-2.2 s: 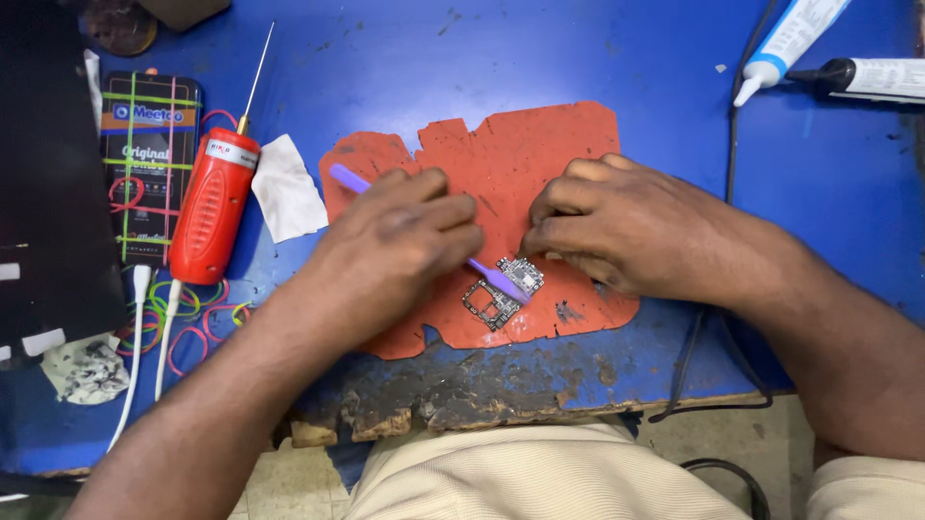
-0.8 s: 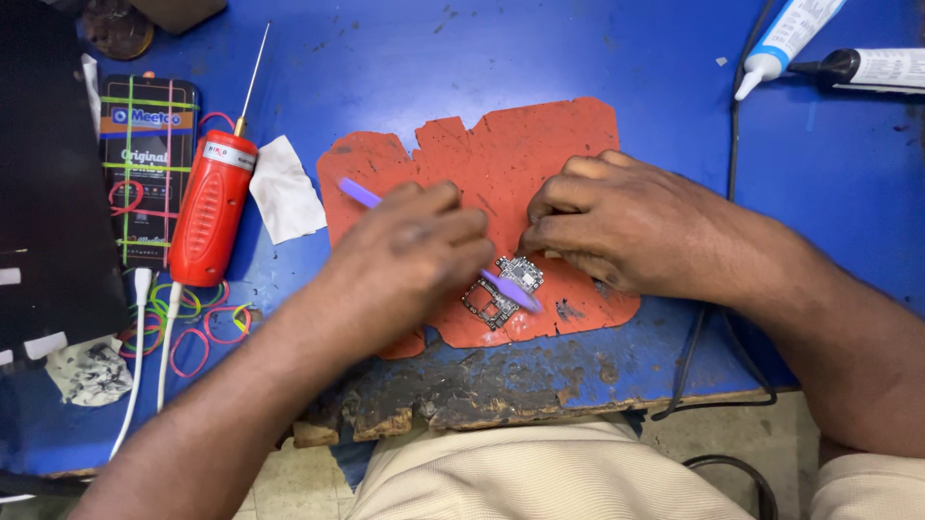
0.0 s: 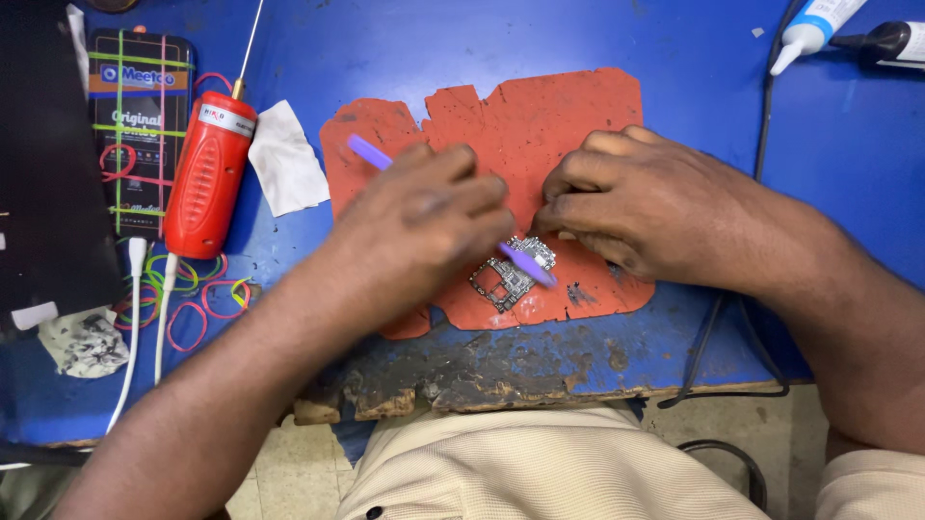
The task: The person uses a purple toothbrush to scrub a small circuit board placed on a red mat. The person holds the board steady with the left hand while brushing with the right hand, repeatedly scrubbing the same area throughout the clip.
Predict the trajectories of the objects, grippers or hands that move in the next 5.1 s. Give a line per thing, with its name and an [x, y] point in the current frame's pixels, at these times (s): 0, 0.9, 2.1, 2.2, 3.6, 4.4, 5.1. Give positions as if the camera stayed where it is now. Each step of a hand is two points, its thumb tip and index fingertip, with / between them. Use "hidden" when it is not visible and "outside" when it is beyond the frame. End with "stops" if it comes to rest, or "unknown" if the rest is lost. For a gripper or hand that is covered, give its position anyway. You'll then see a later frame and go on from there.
purple toothbrush: [452, 211] [446, 190] [440, 198] [452, 223] [415, 200] [434, 236] [422, 223]
left hand: [480, 245]/[486, 235] [482, 237]/[484, 225] [492, 244]/[502, 224] [491, 253]/[498, 235] [460, 247]/[467, 234] [452, 261]/[457, 251] [446, 259]/[451, 249]
right hand: [593, 249]/[542, 227] [592, 251]/[542, 231] [590, 251]/[528, 213] [589, 251]/[528, 217] [606, 257]/[539, 238] stops

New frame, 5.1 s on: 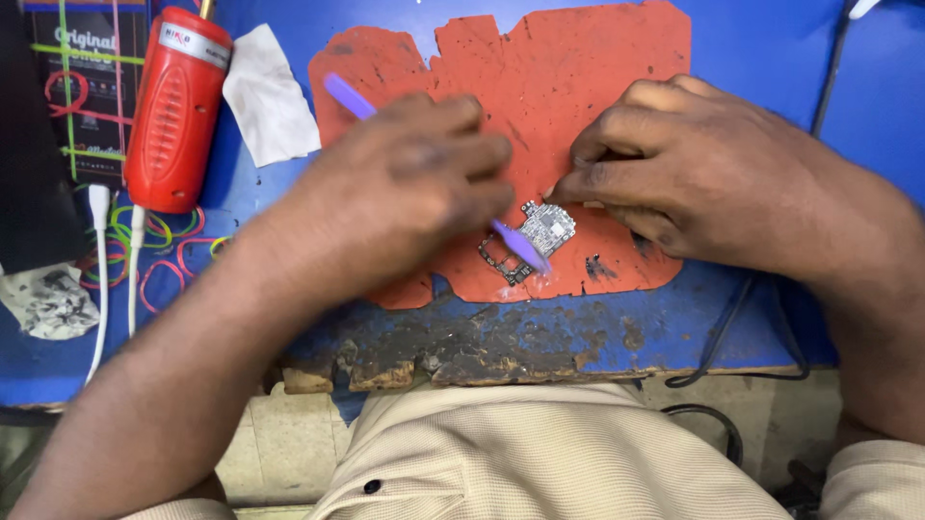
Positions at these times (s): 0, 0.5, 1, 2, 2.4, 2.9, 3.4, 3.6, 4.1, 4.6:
purple toothbrush: [437, 175] [437, 174] [427, 160] [428, 146] [440, 163] [443, 159] [455, 172] [434, 149] [473, 187] [441, 149]
left hand: [462, 219]/[468, 207] [476, 212]/[474, 204] [473, 214]/[471, 205] [485, 199]/[480, 190] [490, 209]/[487, 194] [480, 209]/[484, 197] [485, 210]/[488, 203] [482, 198]/[491, 189] [486, 211]/[496, 203] [473, 196]/[476, 191]
right hand: [641, 228]/[570, 197] [639, 227]/[568, 197] [637, 227]/[567, 195] [636, 227]/[566, 197] [636, 223]/[567, 196] [635, 224]/[565, 194] [636, 220]/[569, 196] [634, 222]/[568, 196] [620, 215]/[572, 192] [628, 219]/[565, 193]

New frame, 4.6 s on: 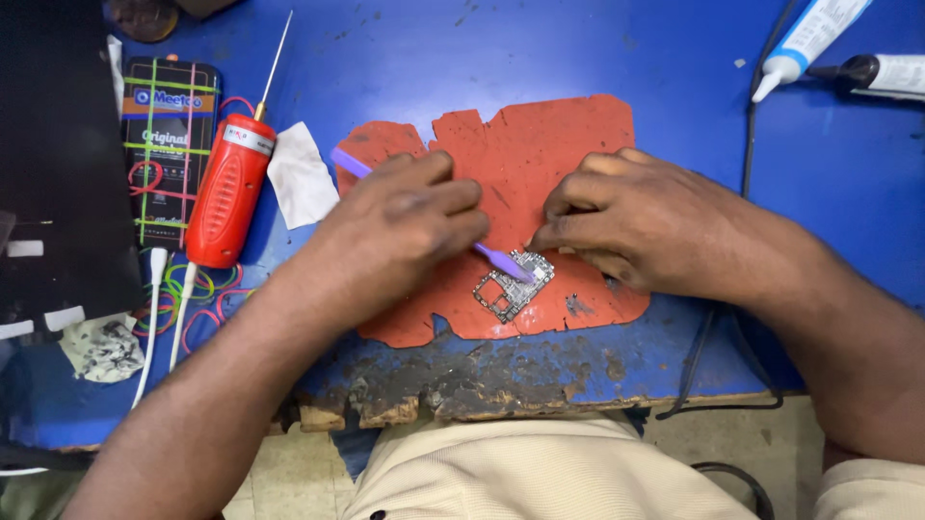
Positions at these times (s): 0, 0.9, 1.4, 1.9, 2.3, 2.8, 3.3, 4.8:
purple toothbrush: [431, 215] [438, 219] [459, 240] [427, 216] [431, 237] [421, 224] [433, 242] [425, 213]
left hand: [459, 252]/[461, 248] [475, 258]/[478, 251] [478, 267]/[478, 259] [469, 256]/[473, 244] [450, 266]/[455, 260] [453, 263]/[454, 256] [465, 268]/[465, 261] [445, 237]/[448, 228]

